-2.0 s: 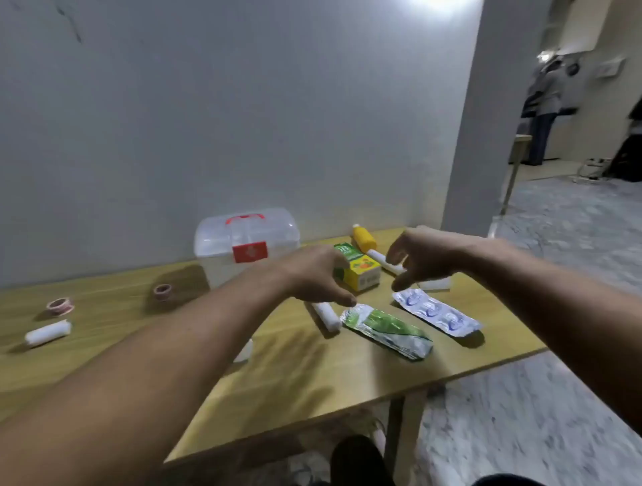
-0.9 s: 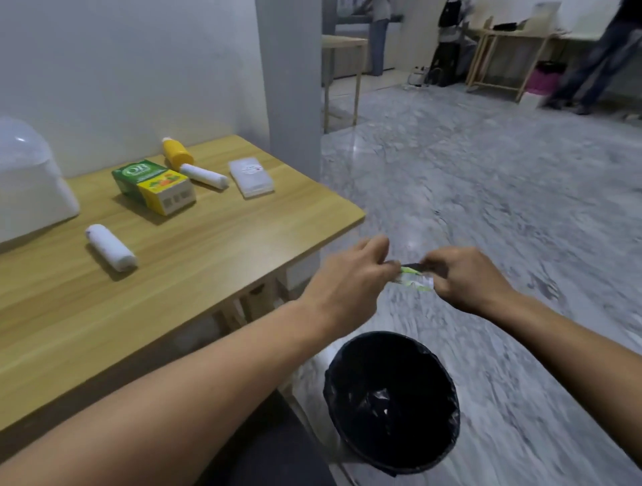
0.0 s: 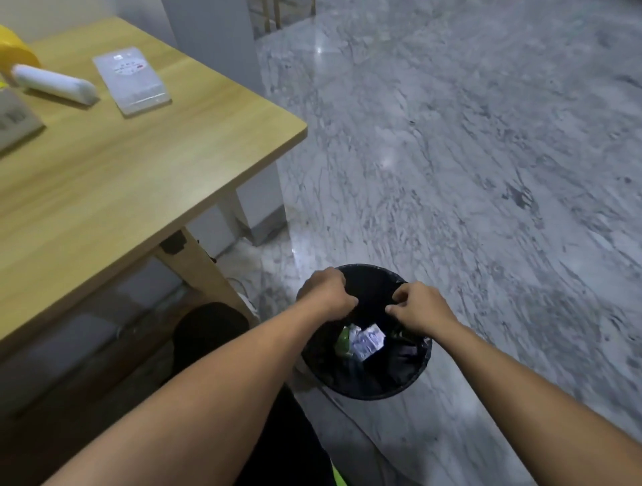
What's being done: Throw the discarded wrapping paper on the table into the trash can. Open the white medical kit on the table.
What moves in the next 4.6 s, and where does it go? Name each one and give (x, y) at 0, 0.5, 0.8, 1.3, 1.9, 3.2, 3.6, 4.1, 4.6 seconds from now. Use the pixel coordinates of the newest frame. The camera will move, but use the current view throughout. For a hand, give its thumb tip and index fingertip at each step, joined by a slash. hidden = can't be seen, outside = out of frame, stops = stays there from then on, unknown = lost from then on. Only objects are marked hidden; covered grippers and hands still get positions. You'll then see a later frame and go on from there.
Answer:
left hand: (357, 298)/(345, 292) (356, 223)/(331, 210) (241, 123)/(227, 115) outside outside outside outside outside outside
right hand: (384, 307)/(392, 300) (367, 219)/(360, 192) (309, 129)/(286, 88) outside outside outside unknown

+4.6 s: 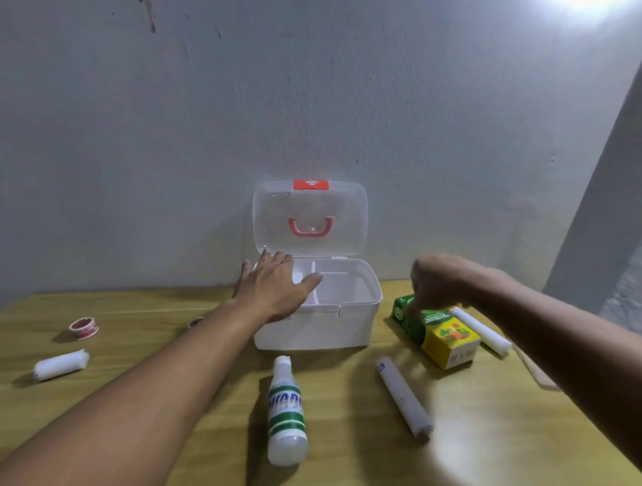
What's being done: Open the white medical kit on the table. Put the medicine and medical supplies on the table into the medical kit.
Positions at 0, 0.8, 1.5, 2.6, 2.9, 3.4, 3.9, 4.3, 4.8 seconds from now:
green and yellow medicine box: (435, 332) (364, 270) (327, 291) (329, 296) stops
yellow bottle with white cap: (440, 287) (440, 287) (440, 287) (436, 286) (437, 293) (427, 294) (427, 294) (427, 294) hidden
flat white packet: (538, 371) (538, 371) (538, 371) (538, 371) (538, 371) (538, 371) (552, 356) (417, 260) (337, 284)
left hand: (317, 272)/(288, 254) (284, 278)/(257, 269) (308, 299)/(254, 262) (342, 292)/(301, 257) (343, 293)/(304, 261) (344, 292)/(303, 261) (342, 289)/(302, 258) (309, 274)/(293, 264) (301, 283)/(268, 261)
right hand: (405, 311)/(424, 299) (386, 260)/(376, 246) (332, 304)/(329, 286) (431, 282)/(437, 273) (427, 294)/(441, 289) (474, 325)/(495, 320) (514, 342)/(534, 331) (407, 260)/(400, 249) (325, 294)/(320, 266)

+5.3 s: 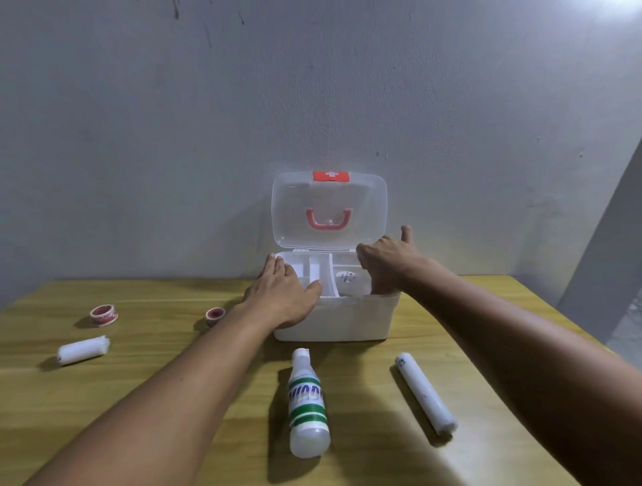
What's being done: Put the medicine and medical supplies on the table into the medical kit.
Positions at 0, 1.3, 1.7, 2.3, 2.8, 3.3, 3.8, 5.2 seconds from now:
yellow bottle with white cap: hidden (415, 245) (352, 267) (350, 284) stops
white bottle with green label: (306, 404) (306, 404) (306, 404) (306, 404) (316, 407) (382, 332) (374, 266) (379, 271)
long white gauze roll: (497, 328) (497, 328) (497, 328) (497, 328) (497, 328) hidden hidden (453, 402)
left hand: (317, 277)/(285, 258) (317, 275)/(292, 258) (328, 287)/(286, 259) (320, 291)/(286, 264) (311, 288)/(284, 266) (311, 288)/(283, 267) (310, 289)/(285, 268) (371, 295)/(341, 261)
right hand: (370, 285)/(368, 261) (404, 248)/(421, 225) (349, 275)/(354, 255) (353, 269)/(351, 256) (296, 394)/(324, 392) (369, 326)/(379, 326) (368, 284)/(374, 258) (401, 348)/(402, 350)

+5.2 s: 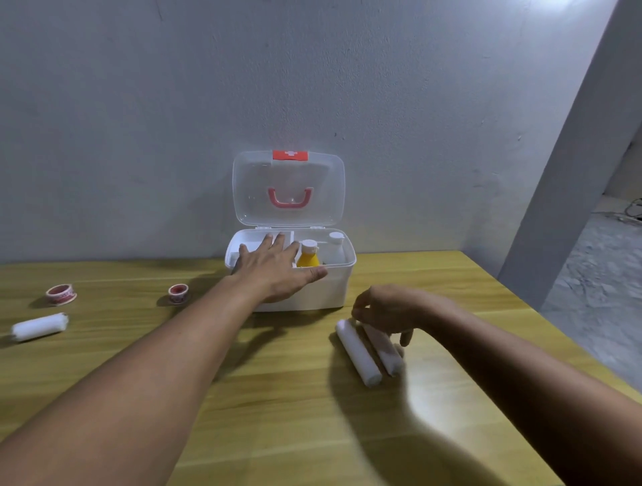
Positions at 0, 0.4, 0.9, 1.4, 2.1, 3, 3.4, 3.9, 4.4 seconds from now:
long white gauze roll: (358, 352) (358, 352) (318, 371) (357, 371) (333, 233) (330, 259) stops
long white gauze roll: (383, 348) (357, 363) (357, 363) (367, 364) (340, 229) hidden hidden hidden hidden
long white gauze roll: (142, 351) (142, 351) (142, 351) (142, 351) (142, 351) (142, 351) (142, 351) (114, 372) (49, 337)
left hand: (325, 266)/(300, 237) (318, 263)/(298, 240) (309, 260)/(297, 243) (308, 259)/(296, 239) (313, 261)/(297, 238) (309, 258)/(296, 238) (218, 255)/(223, 240) (175, 365)/(156, 352) (74, 343)/(72, 330)
right hand: (352, 312)/(355, 316) (303, 328)/(322, 319) (309, 338)/(312, 332) (332, 348)/(333, 336) (326, 219)/(337, 209) (344, 246)/(336, 238) (307, 257)/(306, 231) (307, 258)/(308, 236) (307, 259)/(308, 236)

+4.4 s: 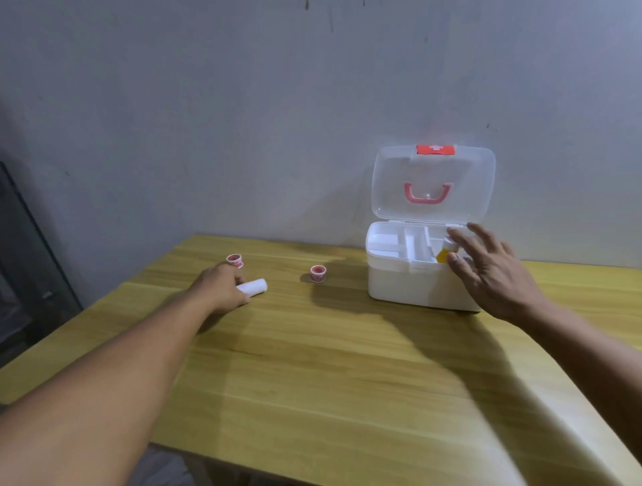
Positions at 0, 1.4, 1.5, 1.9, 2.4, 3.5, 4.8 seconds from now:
long white gauze roll: (246, 291) (414, 245) stops
red and white tape roll: (235, 261) (235, 261) (235, 261) (235, 261) (247, 262) (361, 225) hidden
red and white tape roll: (318, 273) (318, 273) (318, 273) (318, 273) (318, 273) (372, 227) hidden
left hand: (247, 300)/(245, 290) (413, 220)/(407, 223) (415, 232)/(408, 232) (350, 233)/(334, 223) (257, 272)/(249, 264) (375, 236)/(377, 218) (419, 241)/(396, 220)
right hand: (452, 255)/(449, 233) (450, 255)/(450, 229) (450, 255)/(450, 228) (449, 257)/(448, 232) (449, 255)/(449, 233) (481, 268)/(490, 260) (468, 202)/(484, 182)

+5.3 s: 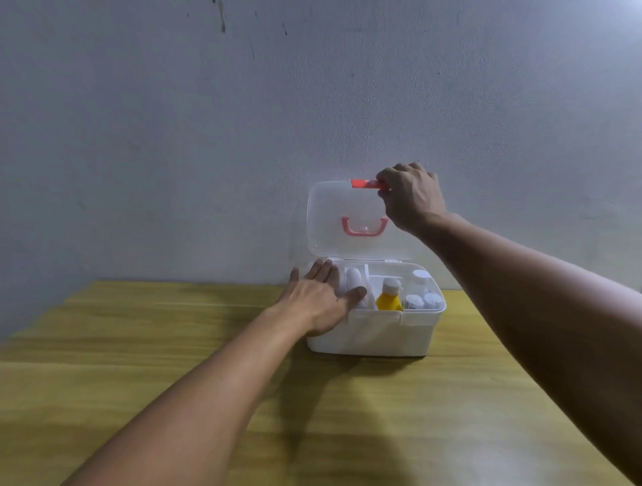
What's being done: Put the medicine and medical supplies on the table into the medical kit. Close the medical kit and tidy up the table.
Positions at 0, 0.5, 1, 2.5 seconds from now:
white medical kit with red latch: (371, 306) (371, 309) (371, 308) (367, 283)
left hand: (360, 287)/(335, 258) (335, 241)/(311, 214) (373, 309)/(339, 256) (350, 304)/(338, 237)
right hand: (383, 185)/(382, 173) (391, 275)/(391, 277) (393, 309)/(388, 281) (399, 296)/(391, 247)

